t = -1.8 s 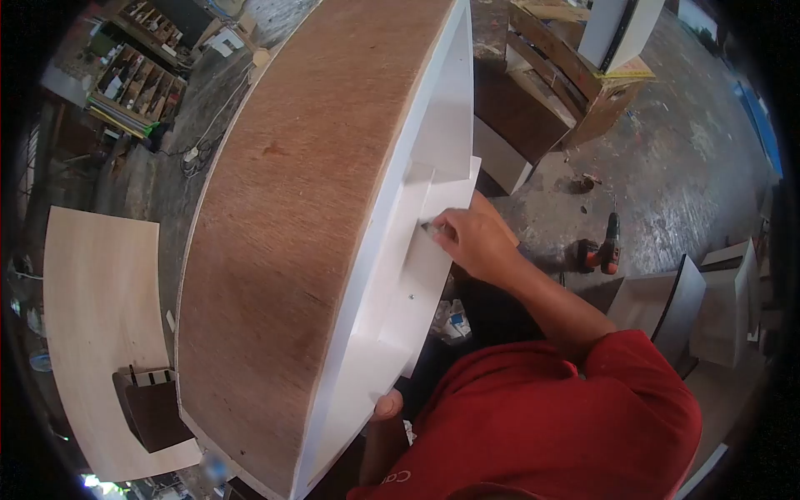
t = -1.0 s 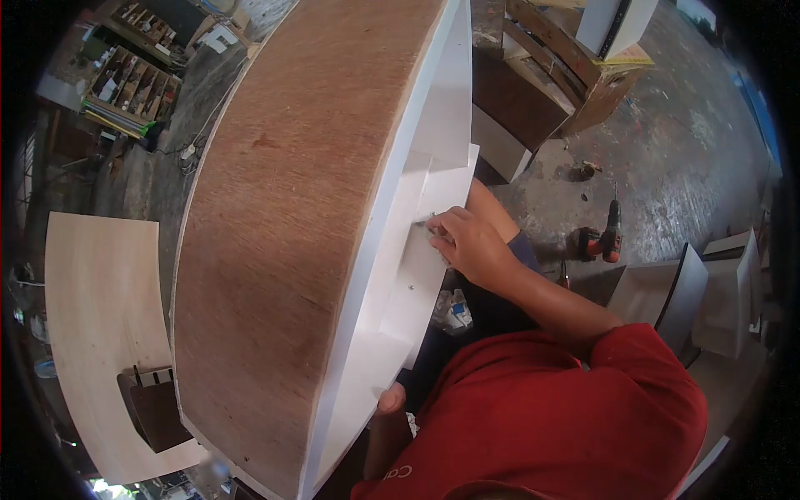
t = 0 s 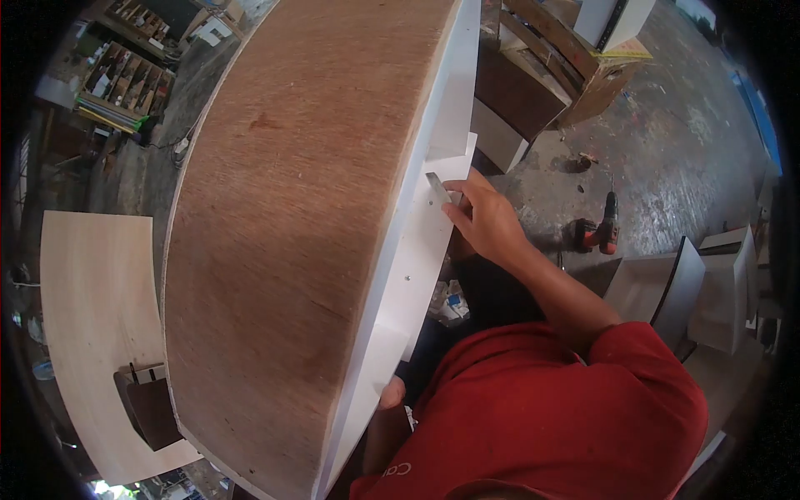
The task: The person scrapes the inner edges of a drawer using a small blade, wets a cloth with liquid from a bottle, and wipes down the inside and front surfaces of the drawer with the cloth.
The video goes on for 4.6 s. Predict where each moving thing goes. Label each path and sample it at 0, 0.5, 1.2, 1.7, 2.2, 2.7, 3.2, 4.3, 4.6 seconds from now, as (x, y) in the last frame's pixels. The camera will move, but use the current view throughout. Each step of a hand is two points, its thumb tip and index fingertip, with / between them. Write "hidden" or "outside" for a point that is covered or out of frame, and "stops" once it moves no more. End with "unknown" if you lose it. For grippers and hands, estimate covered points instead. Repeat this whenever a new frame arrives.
white drawer with dark brown front: (338, 225) (333, 227) (330, 228) (328, 232) (328, 234) (326, 239) (313, 267) (309, 285) (318, 290)
small metal blade: (439, 190) (428, 217) (425, 236) (423, 231) (423, 220) (414, 253) hidden (432, 200) hidden
left hand: (381, 391)/(341, 365) (382, 389)/(343, 362) (381, 392)/(344, 357) (379, 388)/(348, 354) (392, 375)/(346, 375) (393, 393)/(350, 370) (381, 385)/(353, 360) stops
right hand: (447, 210)/(450, 189) (438, 239)/(437, 216) (439, 252)/(435, 233) (439, 246)/(437, 227) (440, 238)/(431, 225) (431, 268)/(423, 255) (418, 320)/(413, 303) (425, 207)/(424, 199) (424, 202)/(423, 192)

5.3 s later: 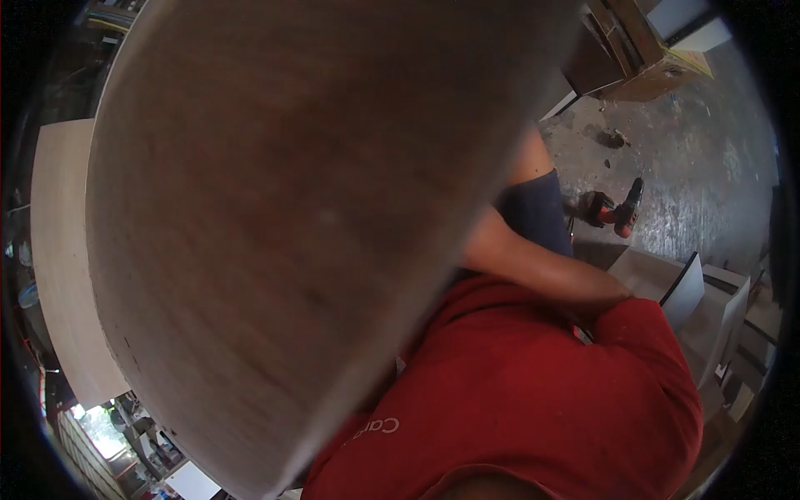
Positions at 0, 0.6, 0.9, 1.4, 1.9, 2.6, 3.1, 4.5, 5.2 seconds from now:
white drawer with dark brown front: (312, 206) (374, 233) (386, 246) (309, 207) (308, 187) (304, 183) (312, 191) (316, 181) (305, 183)
small metal blade: hidden hidden hidden hidden hidden hidden hidden (376, 239) (292, 246)
left hand: (358, 324)/(316, 283) (364, 316)/(324, 276) (364, 314)/(327, 274) (365, 314)/(331, 272) (366, 315)/(332, 272) (363, 301)/(337, 270) (368, 305)/(328, 272) (363, 315)/(324, 266) (369, 324)/(331, 240)
right hand: (412, 224)/(411, 209) (409, 218)/(411, 174) (401, 232)/(398, 189) (410, 227)/(403, 185) (405, 232)/(394, 193) (403, 240)/(393, 211) (400, 249)/(375, 220) (395, 253)/(372, 225) (361, 278)/(316, 237)

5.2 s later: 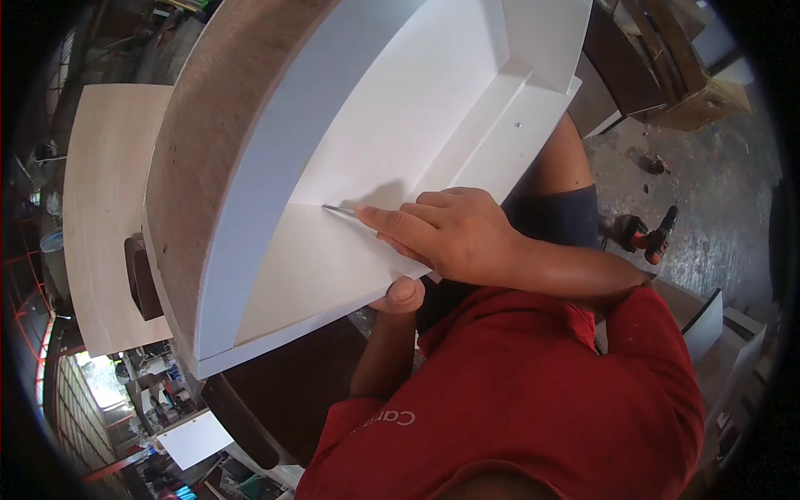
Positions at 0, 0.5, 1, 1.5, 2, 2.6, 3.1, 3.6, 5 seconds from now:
white drawer with dark brown front: (362, 156) (367, 148) (376, 133) (386, 107) (389, 80) (372, 72) (374, 70) (435, 153) (543, 151)
small metal blade: (342, 212) (399, 209) (356, 190) (391, 174) (412, 166) (612, 176) hidden hidden hidden
left hand: (403, 293)/(379, 213) (386, 279)/(346, 220) (390, 273)/(341, 218) (378, 263)/(316, 202) (358, 240)/(282, 192) (305, 213)/(271, 164) (257, 171)/(268, 132) (297, 191)/(332, 165) (444, 273)/(441, 275)
right hand: (401, 252)/(366, 206) (436, 230)/(411, 204) (416, 177)/(368, 181) (428, 178)/(400, 166) (441, 179)/(431, 147) (611, 185)/(617, 175) (611, 99)/(594, 67) (638, 223)/(654, 194) (669, 194)/(653, 201)

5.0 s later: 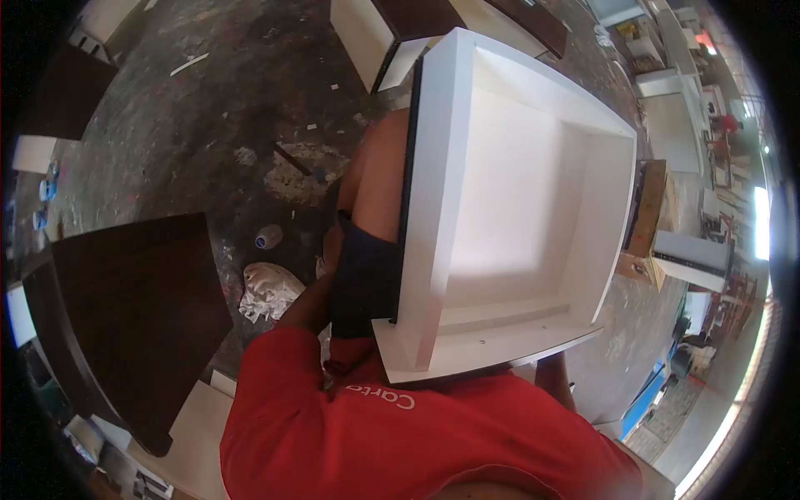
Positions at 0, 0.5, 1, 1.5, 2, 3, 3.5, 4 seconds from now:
white drawer with dark brown front: (506, 212) (509, 205) (509, 205) (517, 199) stops
white cloth: hidden hidden (266, 223) (328, 191) (589, 211) (653, 231) (630, 226) (602, 233)
clear plastic bottle: (269, 236) (269, 236) (269, 236) (269, 236) (269, 236) (258, 183) (606, 298) (566, 294)
left hand: (349, 256)/(342, 256) (355, 286)/(352, 285) (234, 247)/(230, 228) (319, 231)/(285, 178) (329, 228)/(322, 219) (249, 196)/(245, 181) (629, 254)/(582, 255) (547, 173)/(577, 269)
right hand: (584, 306)/(569, 303) (676, 271)/(663, 262) (460, 205)/(455, 213) (471, 222)/(475, 197) (640, 200)/(616, 149) (684, 207)/(658, 180) (629, 245)/(628, 199) (606, 236)/(574, 215)

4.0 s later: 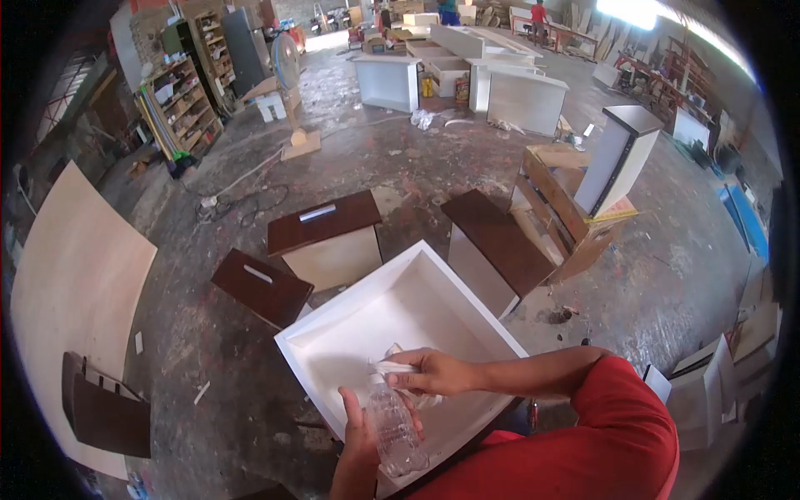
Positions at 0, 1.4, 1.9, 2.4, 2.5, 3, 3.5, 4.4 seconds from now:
white drawer with dark brown front: (400, 350) (400, 350) (400, 350) (400, 350) (400, 350) (400, 350) (400, 350) (405, 371)
white cloth: (402, 372) (379, 372) (338, 395) (344, 393) (361, 388) (353, 381) (359, 386) (304, 346)
clear plastic bottle: (395, 427) (375, 430) (298, 469) (304, 477) (315, 479) (328, 486) stops
left hand: (329, 390)/(406, 404) (332, 396)/(395, 406) (287, 474)/(311, 443) (299, 468)/(299, 474) (308, 471)/(308, 478) (325, 480)/(320, 489) (334, 483)/(321, 490) (351, 438)/(303, 410)
right hand: (389, 381)/(379, 380) (375, 382)/(371, 376) (352, 399)/(325, 394) (359, 421)/(340, 432) (366, 427)/(349, 440) (364, 416)/(341, 433) (335, 378)/(307, 377) (298, 362)/(275, 349)

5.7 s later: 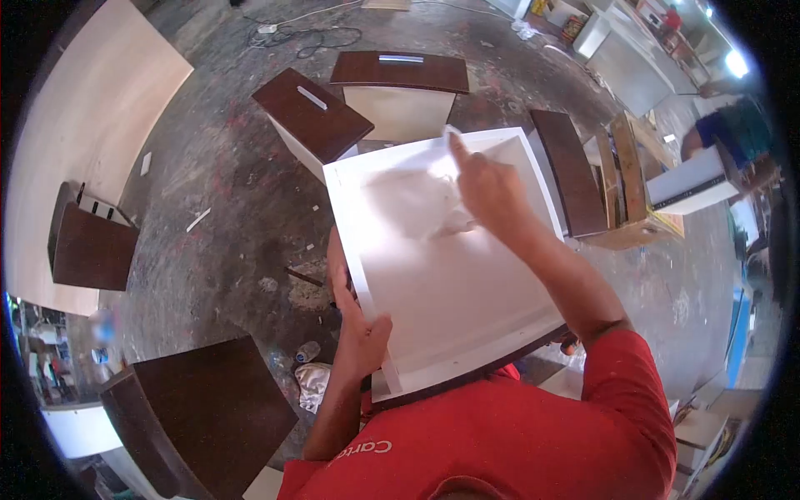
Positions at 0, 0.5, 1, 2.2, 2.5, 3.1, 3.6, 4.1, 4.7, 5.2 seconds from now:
white cloth: (452, 194) (438, 176) (483, 188) (471, 205) (391, 203) (387, 314) (405, 211) (469, 198) (442, 212) (456, 190)
left hand: (382, 316)/(343, 260) (380, 321)/(343, 260) (387, 321)/(341, 261) (387, 309)/(342, 260) (343, 303)/(343, 268) (330, 304)/(348, 278) (370, 308)/(350, 269) (383, 305)/(346, 259) stops
right hand: (468, 175)/(456, 136) (412, 190)/(399, 149) (462, 176)/(460, 138) (450, 172)/(434, 136) (358, 218)/(321, 200) (412, 340)/(381, 362) (386, 203)/(351, 190) (462, 166)/(443, 133) (418, 185)/(392, 152) (402, 189)/(370, 161)

